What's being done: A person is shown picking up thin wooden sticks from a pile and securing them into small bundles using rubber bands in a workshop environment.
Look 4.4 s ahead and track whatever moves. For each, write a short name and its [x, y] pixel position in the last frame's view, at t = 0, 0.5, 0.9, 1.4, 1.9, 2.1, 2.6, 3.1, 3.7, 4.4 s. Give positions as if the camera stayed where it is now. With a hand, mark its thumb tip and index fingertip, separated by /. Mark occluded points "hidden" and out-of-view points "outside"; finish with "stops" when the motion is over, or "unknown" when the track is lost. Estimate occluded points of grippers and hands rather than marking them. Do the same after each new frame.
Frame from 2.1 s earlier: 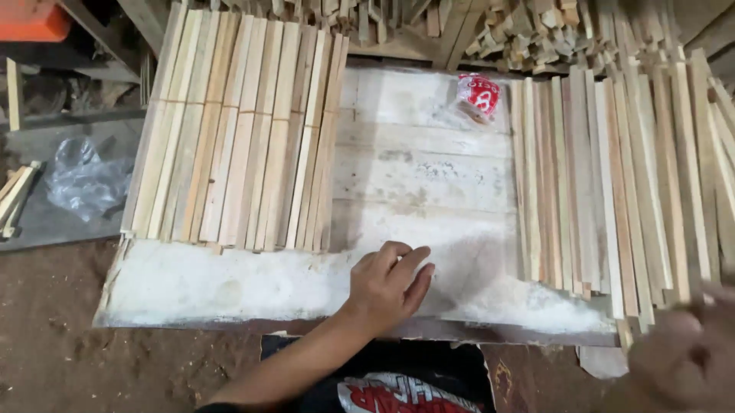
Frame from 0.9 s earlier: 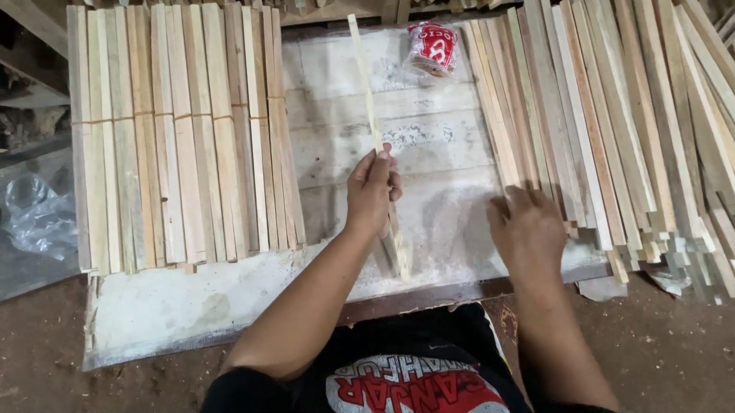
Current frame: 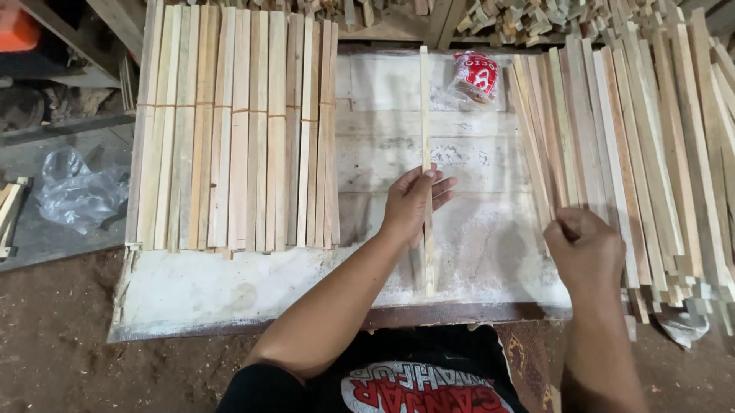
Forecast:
pair of pale wooden sticks: [427, 170] [426, 163] [417, 159] [414, 157] [417, 151] [409, 155] [400, 173] [408, 179] [407, 181] [424, 191]
tan rubber band: hidden hidden hidden hidden hidden hidden hidden hidden [465, 109] [446, 169]
left hand: [433, 171]/[439, 170] [429, 165]/[434, 161] [421, 159]/[423, 154] [418, 156]/[420, 151] [423, 159]/[427, 152] [413, 151]/[423, 150] [401, 149]/[414, 159] [411, 153]/[422, 163] [423, 154]/[422, 171] [449, 180]/[442, 185]
right hand: [552, 227]/[558, 213] [445, 241]/[445, 231] [435, 248]/[433, 237] [426, 288]/[438, 235] [423, 267]/[420, 255] [421, 274]/[418, 265] [483, 116]/[473, 101] [472, 89]/[472, 85] [475, 118]/[474, 113] [480, 162]/[461, 161]

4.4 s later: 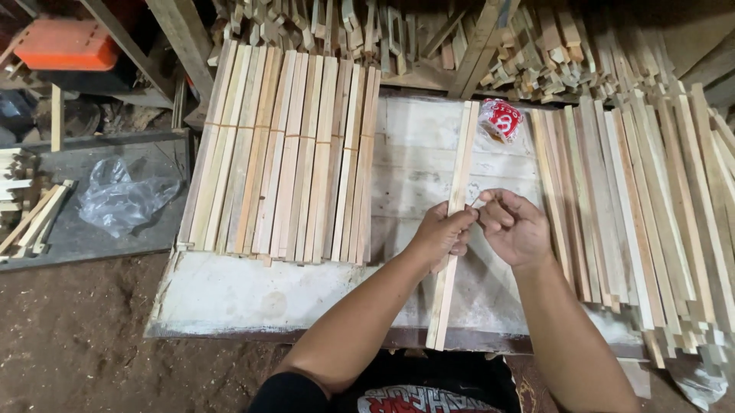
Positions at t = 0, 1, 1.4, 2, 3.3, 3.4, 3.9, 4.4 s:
pair of pale wooden sticks: [455, 220] [461, 225] [451, 216] [457, 213] [472, 225] [469, 219] [461, 220] [534, 177]
tan rubber band: [475, 202] [482, 126] [462, 137] [469, 115] [493, 143] [499, 143] [528, 142] [561, 141]
left hand: [479, 212]/[471, 216] [467, 201]/[477, 221] [452, 191]/[465, 210] [460, 191]/[468, 216] [478, 210]/[486, 233] [475, 205]/[483, 228] [469, 202]/[476, 223] [496, 235]/[497, 252]
right hand: [507, 198]/[489, 196] [475, 131]/[477, 110] [523, 124]/[518, 120] [489, 93]/[492, 55] [505, 106]/[479, 126] [486, 128]/[465, 148] [468, 156]/[454, 172] [604, 84]/[570, 97]

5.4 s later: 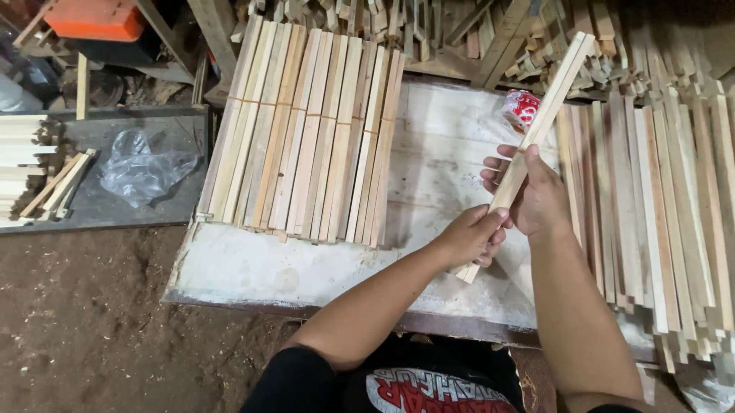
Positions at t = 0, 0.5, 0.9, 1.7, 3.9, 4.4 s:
pair of pale wooden sticks: [526, 158] [426, 146] [381, 131] [355, 135] stops
tan rubber band: [524, 150] [426, 137] [380, 136] [356, 120] stops
left hand: [503, 211]/[508, 227] [407, 245]/[411, 259] [365, 247]/[362, 247] [349, 234]/[333, 220] unknown
right hand: [533, 144]/[506, 150] [420, 127]/[426, 142] [372, 129]/[381, 141] [356, 115]/[369, 104] outside [719, 265]/[714, 280]

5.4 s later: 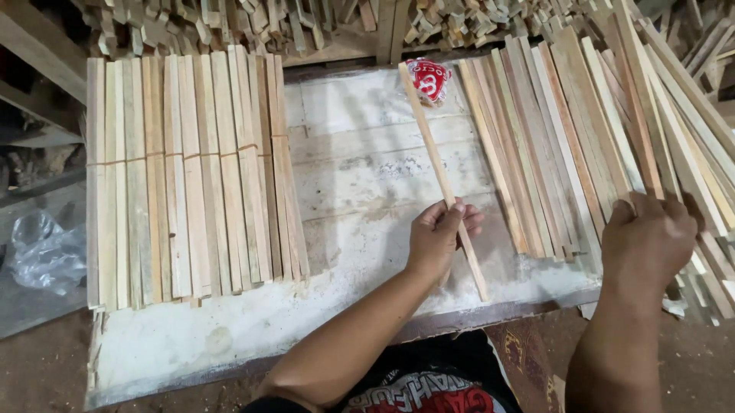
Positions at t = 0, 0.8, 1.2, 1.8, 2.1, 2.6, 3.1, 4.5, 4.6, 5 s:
pair of orange-tan wooden sticks: [443, 184] [413, 185] [404, 190] [380, 207] [378, 208] [376, 211] [379, 218] [389, 220] [390, 219] [382, 221]
tan rubber band: hidden hidden hidden hidden hidden hidden hidden [438, 91] [440, 99] [414, 160]
left hand: [460, 206]/[467, 203] [420, 199]/[419, 199] [416, 198]/[420, 197] [370, 168]/[376, 160] [367, 167]/[374, 159] [369, 167]/[375, 169] [368, 175]/[377, 186] [380, 178]/[388, 179] [383, 178]/[390, 180] [393, 174]/[388, 183]
right hand: [643, 213]/[623, 206] [444, 220]/[443, 217] [427, 233]/[427, 228] [410, 319]/[416, 269] [413, 354]/[411, 298] [410, 314]/[404, 314] [429, 111]/[414, 106] [447, 96]/[446, 97] [448, 101]/[442, 98] [423, 160]/[424, 161]

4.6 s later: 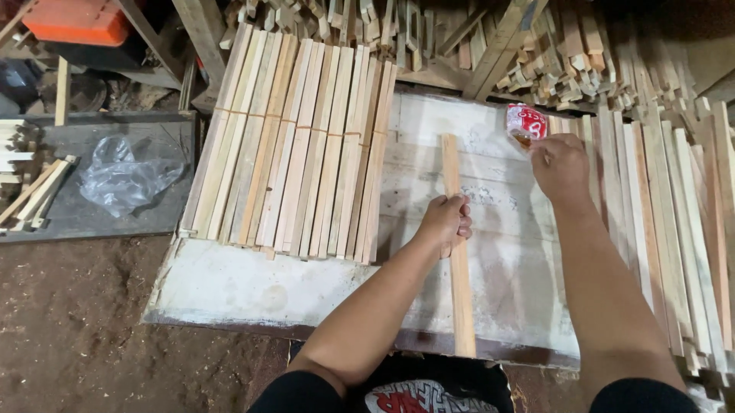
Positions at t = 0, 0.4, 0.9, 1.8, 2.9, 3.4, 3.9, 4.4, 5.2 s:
pair of orange-tan wooden sticks: [457, 239] [458, 237] [461, 237] [479, 251] [473, 238] [478, 245] [475, 237] [503, 211] [573, 185]
tan rubber band: [529, 146] [504, 191] [487, 216] [515, 143] [478, 153] [494, 163] [492, 182] [523, 180] [582, 175]
left hand: [463, 199]/[468, 203] [485, 197]/[473, 204] [490, 213]/[479, 213] [504, 213]/[504, 234] [479, 190]/[483, 216] [491, 203]/[498, 223] [494, 203]/[496, 223] [503, 227]/[506, 243] [509, 245]/[508, 265]
right hand: [536, 150]/[532, 146] [513, 193]/[515, 194] [493, 220]/[492, 222] [517, 144]/[515, 128] [481, 117]/[517, 78] [482, 122]/[479, 123] [500, 135]/[488, 146] [529, 161]/[509, 166] [623, 132]/[595, 140]

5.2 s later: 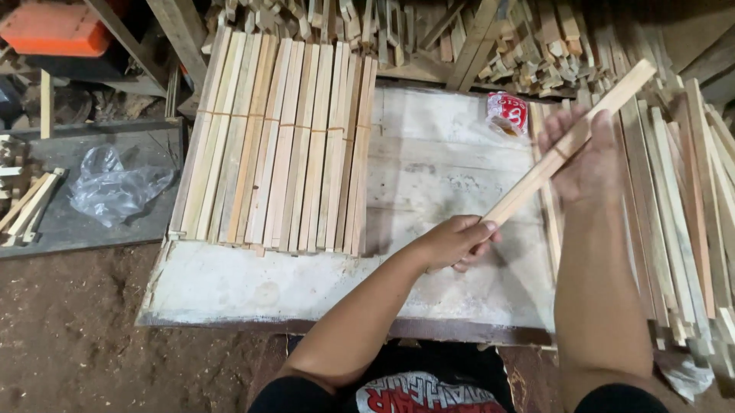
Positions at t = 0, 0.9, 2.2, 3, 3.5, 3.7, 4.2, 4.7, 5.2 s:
pair of orange-tan wooden sticks: [551, 163] [535, 172] [358, 144] [355, 141] [354, 148] stops
thin yellowish wooden stick: hidden hidden hidden hidden hidden hidden hidden [703, 203] [474, 198]
tan rubber band: [559, 153] [536, 169] [357, 131] stops
left hand: [493, 226]/[494, 246] [491, 229]/[494, 246] [357, 250]/[339, 230] [364, 243]/[352, 207] [379, 249]/[361, 208] [434, 258]/[423, 224] [557, 285]/[551, 260] [553, 269]/[553, 258] [478, 189]/[486, 187]
right hand: [596, 108]/[570, 117] [549, 155]/[535, 157] [357, 124]/[367, 121] [347, 121]/[364, 101] [400, 142]/[413, 118] [480, 190]/[504, 163] [710, 271]/[734, 267] [711, 274]/[719, 283] [541, 288]/[544, 279]

